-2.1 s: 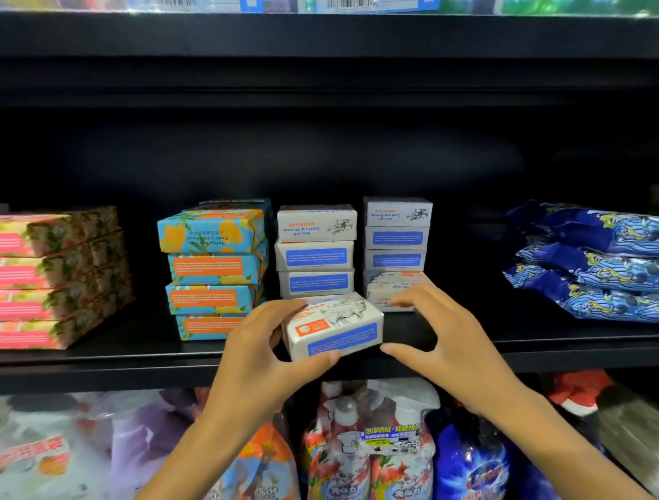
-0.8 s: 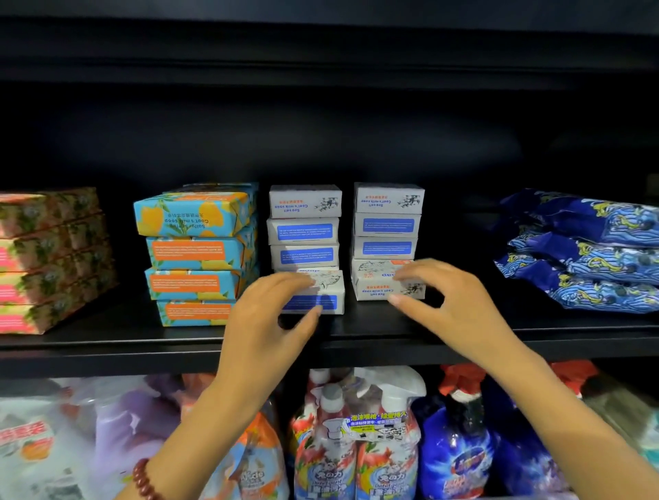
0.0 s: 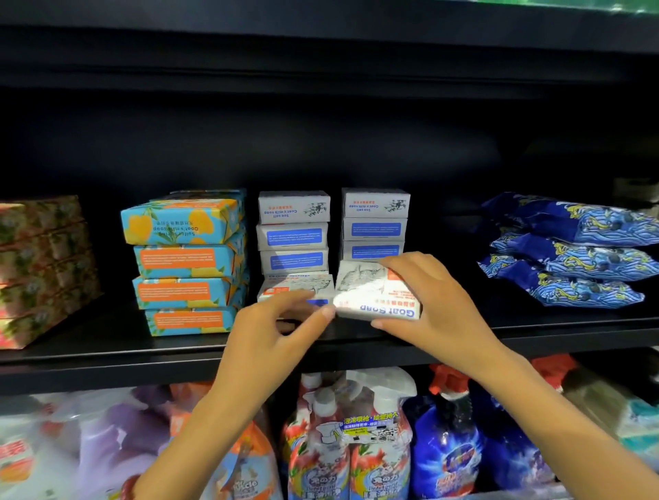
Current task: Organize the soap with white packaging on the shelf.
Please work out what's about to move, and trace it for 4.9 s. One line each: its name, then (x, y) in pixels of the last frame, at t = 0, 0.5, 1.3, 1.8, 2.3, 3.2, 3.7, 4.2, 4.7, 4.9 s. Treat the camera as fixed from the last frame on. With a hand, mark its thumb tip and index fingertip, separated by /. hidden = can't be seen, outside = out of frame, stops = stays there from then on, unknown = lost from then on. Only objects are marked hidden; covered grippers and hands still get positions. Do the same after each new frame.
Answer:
white Goat Soap box: (376, 292) (349, 288) (343, 294) (344, 306) (338, 300) (284, 274) (278, 269) stops
white Goat Soap box: (376, 203) (376, 203) (376, 203) (376, 203) (376, 203) (376, 203) (376, 203) (384, 213) (360, 272) (369, 274)
left hand: (339, 306)/(325, 296) (341, 317)/(324, 270) (344, 338)/(329, 263) (349, 350)/(332, 281) (334, 337)/(301, 272) (308, 341)/(305, 343) (339, 331)/(335, 337) (344, 329)/(336, 335) (345, 285)/(357, 278) (359, 305)/(344, 261)
right hand: (366, 319)/(377, 256) (363, 307)/(368, 247) (359, 313)/(360, 269) (380, 311)/(381, 285) (352, 335)/(368, 267) (306, 272)/(317, 246) (371, 225)/(391, 179) (390, 227)/(398, 204) (370, 293)/(377, 267) (379, 303)/(394, 209)

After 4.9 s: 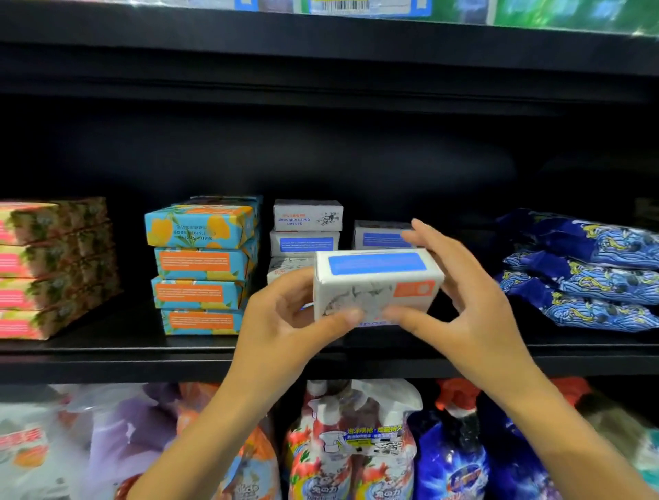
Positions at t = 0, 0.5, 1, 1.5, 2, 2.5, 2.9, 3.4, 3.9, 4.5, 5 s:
white Goat Soap box: (377, 286) (371, 314) (373, 318) (369, 323) (357, 262) (297, 254) stops
white Goat Soap box: (384, 235) (384, 235) (384, 235) (384, 235) (384, 235) (384, 235) (384, 235) (385, 240) (386, 265) (359, 310) (363, 312)
left hand: (366, 315)/(353, 271) (364, 352)/(348, 282) (368, 374)/(344, 265) (367, 367)/(346, 285) (319, 336)/(306, 315) (319, 341)/(311, 338) (318, 341)/(311, 340) (323, 340)/(316, 342) (323, 298)/(326, 302) (352, 340)/(338, 289) (343, 340)/(343, 293)
right hand: (386, 314)/(405, 223) (380, 319)/(394, 285) (371, 339)/(389, 281) (373, 375)/(379, 276) (362, 295)/(382, 231) (311, 266)/(319, 233) (333, 251)/(345, 231) (404, 259)/(405, 234) (414, 275)/(419, 249) (372, 335)/(385, 256) (380, 320)/(390, 291)

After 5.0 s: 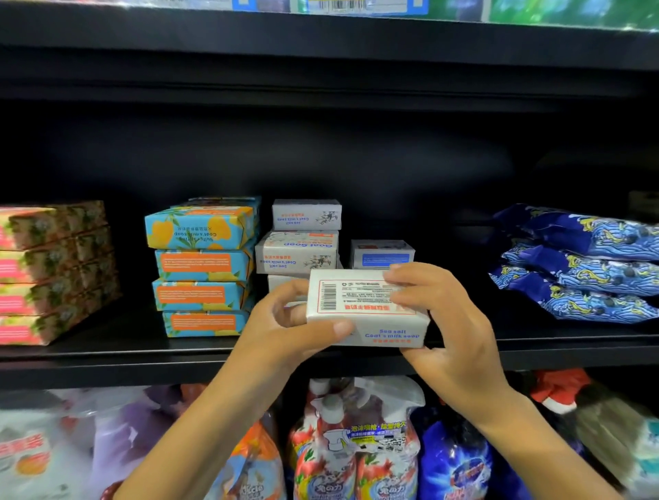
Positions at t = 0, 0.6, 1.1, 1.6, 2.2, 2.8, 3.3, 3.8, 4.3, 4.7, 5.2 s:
white Goat Soap box: (368, 308) (371, 301) (357, 308) (327, 221) (295, 224) stops
white Goat Soap box: (382, 255) (382, 255) (382, 255) (382, 255) (382, 255) (379, 254) (408, 270) (369, 294) (363, 303) (359, 320) (340, 321)
left hand: (348, 337)/(345, 291) (354, 344)/(329, 256) (345, 357)/(331, 282) (333, 347)/(325, 334) (331, 345)/(324, 341) (337, 343)/(336, 335) (329, 312)/(329, 319) (351, 306)/(344, 286) (352, 350)/(336, 283) (356, 350)/(339, 280) (332, 363)/(317, 295)
right hand: (383, 317)/(393, 287) (377, 330)/(388, 280) (371, 352)/(378, 278) (335, 244)/(357, 206) (310, 244)/(326, 206) (383, 283)/(388, 253) (425, 285)/(420, 256) (378, 329)/(393, 260) (385, 308)/(390, 286) (359, 340)/(353, 272) (348, 338)/(356, 304)

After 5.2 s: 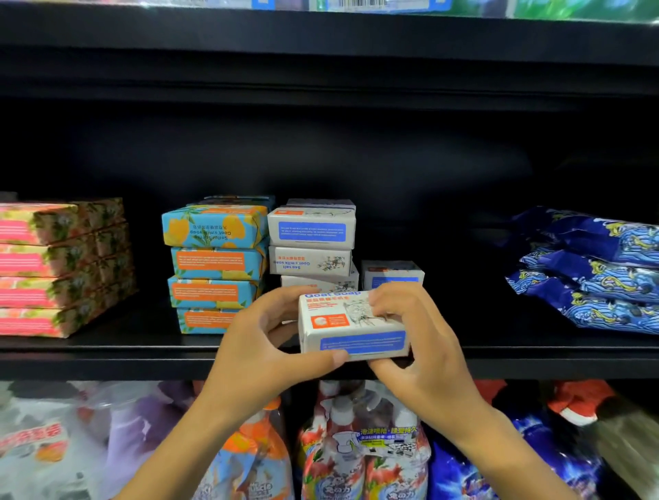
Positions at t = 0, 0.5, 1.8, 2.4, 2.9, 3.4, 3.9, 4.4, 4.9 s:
white Goat Soap box: (354, 325) (320, 338) (305, 314) stops
white Goat Soap box: (392, 273) (392, 273) (395, 278) (415, 312) (422, 328) (430, 337) (427, 350) (425, 349) (419, 317)
left hand: (344, 366)/(330, 296) (320, 359)/(304, 307) (386, 358)/(370, 352) (391, 362)/(372, 355) (417, 336)/(401, 303) (396, 358)/(376, 289) (408, 383)/(392, 297) (406, 388)/(385, 319) (364, 369)/(345, 340)
right hand: (360, 341)/(370, 306) (377, 368)/(384, 340) (392, 297)/(395, 260) (398, 330)/(406, 277) (403, 338)/(406, 282) (432, 335)/(428, 305) (416, 356)/(418, 281) (418, 360)/(428, 314) (409, 343)/(420, 281)

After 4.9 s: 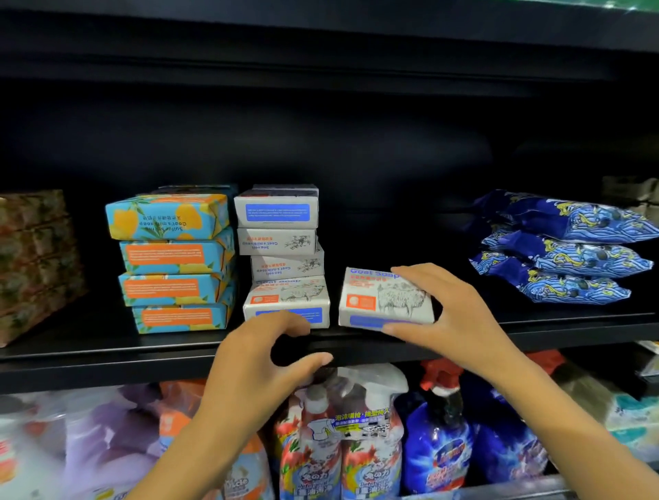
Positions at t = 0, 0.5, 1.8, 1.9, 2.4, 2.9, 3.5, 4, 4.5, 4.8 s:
white Goat Soap box: (277, 209) (277, 209) (277, 209) (277, 209) (289, 208) (318, 262) (302, 318) (351, 274) (377, 232) (382, 235)
white Goat Soap box: (286, 302) (286, 302) (327, 310) (335, 311) (427, 280) (400, 245) (358, 256) (363, 261) stops
white Goat Soap box: (385, 301) (371, 293) (363, 285) stops
left hand: (333, 356)/(315, 329) (320, 349)/(314, 346) (296, 353)/(281, 344) (301, 344)/(286, 331) (310, 224)/(293, 175) (320, 267)/(312, 238) (306, 326)/(301, 294) (352, 285)/(346, 252) (375, 258)/(375, 220) (393, 232)/(387, 194)
right hand: (378, 328)/(387, 266) (379, 301)/(372, 278) (310, 336)/(322, 269) (318, 333)/(330, 271) (406, 300)/(418, 255) (383, 263)/(391, 224) (348, 271)/(351, 231) (415, 283)/(414, 262) (418, 348)/(413, 310) (419, 349)/(414, 311)

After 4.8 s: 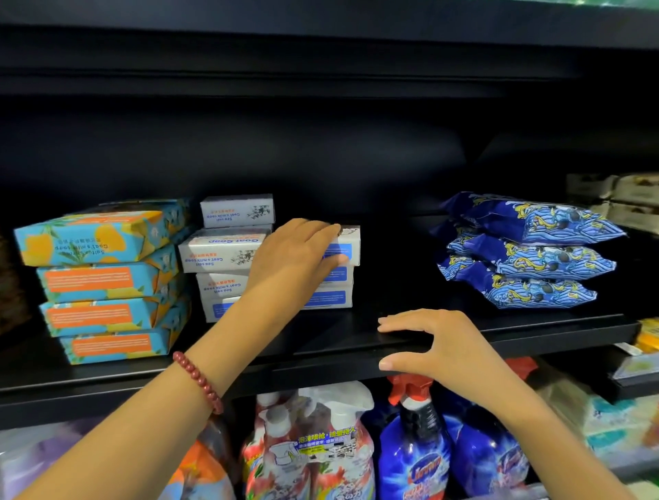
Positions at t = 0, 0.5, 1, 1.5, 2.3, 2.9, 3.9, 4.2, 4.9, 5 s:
white Goat Soap box: (223, 285) (223, 285) (223, 285) (223, 285) (252, 271) (256, 285) (257, 309) (303, 315) (327, 309) (326, 308)
white Goat Soap box: (222, 252) (222, 252) (222, 252) (221, 251) (372, 256) (366, 224) (313, 213) stops
white Goat Soap box: (331, 246) (326, 241) (309, 244) stops
left hand: (347, 242)/(340, 202) (331, 258)/(327, 223) (243, 359)/(235, 356) (240, 367)/(238, 357) (276, 274)/(257, 246) (280, 306)/(252, 244) (293, 339)/(257, 276) (336, 346)/(316, 275) (315, 330)/(319, 309) (314, 324)/(315, 313)
right hand: (375, 366)/(371, 325) (376, 367)/(370, 326) (250, 263)/(255, 223) (217, 272)/(234, 228) (353, 281)/(377, 229) (347, 246)/(370, 194) (320, 222)/(341, 189) (358, 288)/(363, 252) (365, 364)/(365, 316) (365, 364)/(365, 318)

